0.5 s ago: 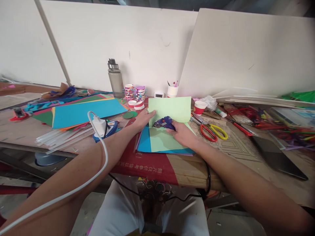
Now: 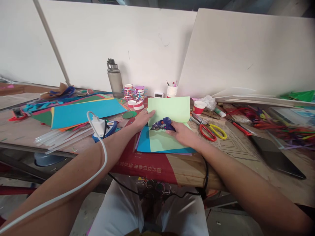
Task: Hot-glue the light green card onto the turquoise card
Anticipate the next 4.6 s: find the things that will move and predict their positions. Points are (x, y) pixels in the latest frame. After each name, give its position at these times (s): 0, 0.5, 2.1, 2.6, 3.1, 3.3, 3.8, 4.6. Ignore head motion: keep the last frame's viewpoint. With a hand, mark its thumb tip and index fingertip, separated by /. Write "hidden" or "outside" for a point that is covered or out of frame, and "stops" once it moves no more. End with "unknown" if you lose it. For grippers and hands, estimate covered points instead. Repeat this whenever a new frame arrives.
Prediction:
blue hot glue gun: (164, 124) (168, 121) (196, 117) (179, 120) (181, 120) (172, 122) (167, 123) (162, 121)
right hand: (167, 131)/(164, 128) (172, 128)/(171, 125) (199, 123)/(198, 124) (182, 127)/(183, 127) (183, 127)/(184, 126) (175, 129)/(175, 128) (170, 130)/(169, 127) (164, 128)/(164, 125)

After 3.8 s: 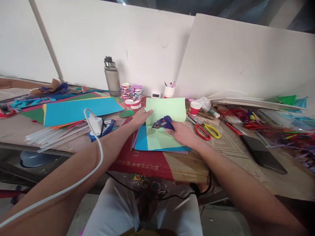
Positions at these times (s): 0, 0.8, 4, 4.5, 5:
blue hot glue gun: (164, 123) (159, 121) (193, 119) (193, 118) (177, 122)
right hand: (167, 129)/(166, 126) (162, 127)/(161, 124) (195, 125)/(195, 124) (195, 124)/(194, 123) (179, 128)/(181, 128)

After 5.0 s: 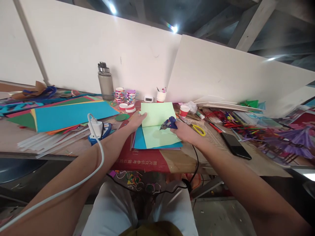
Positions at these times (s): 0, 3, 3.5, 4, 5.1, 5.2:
blue hot glue gun: (170, 123) (168, 125) (200, 116) (206, 118) (205, 126) (205, 126)
left hand: (149, 113)/(147, 112) (149, 113)/(148, 113) (150, 114)/(148, 114) (148, 121)/(149, 126) (159, 133)/(154, 121) (159, 133)/(153, 120)
right hand: (172, 129)/(173, 128) (167, 133)/(168, 133) (195, 119)/(196, 123) (198, 118)/(201, 119) (156, 122)/(159, 114) (152, 118)/(155, 111)

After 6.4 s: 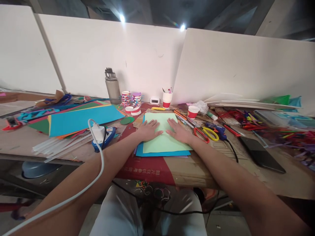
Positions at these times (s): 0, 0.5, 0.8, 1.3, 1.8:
left hand: (163, 132)/(159, 123) (160, 131)/(161, 125) (161, 131)/(161, 125) (160, 130)/(160, 127) (158, 117)/(163, 121)
right hand: (165, 131)/(166, 120) (169, 152)/(162, 135) (166, 148)/(163, 139) (167, 139)/(165, 142) (172, 128)/(172, 133)

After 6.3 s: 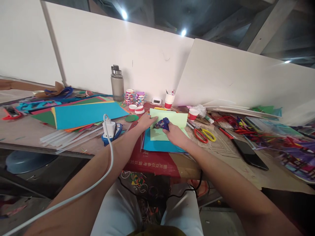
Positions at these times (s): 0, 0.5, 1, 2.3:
blue hot glue gun: (163, 123) (163, 125) (165, 124) (181, 124)
right hand: (164, 130)/(166, 128) (163, 131)/(164, 129) (167, 130)/(168, 129) (183, 131)/(184, 129)

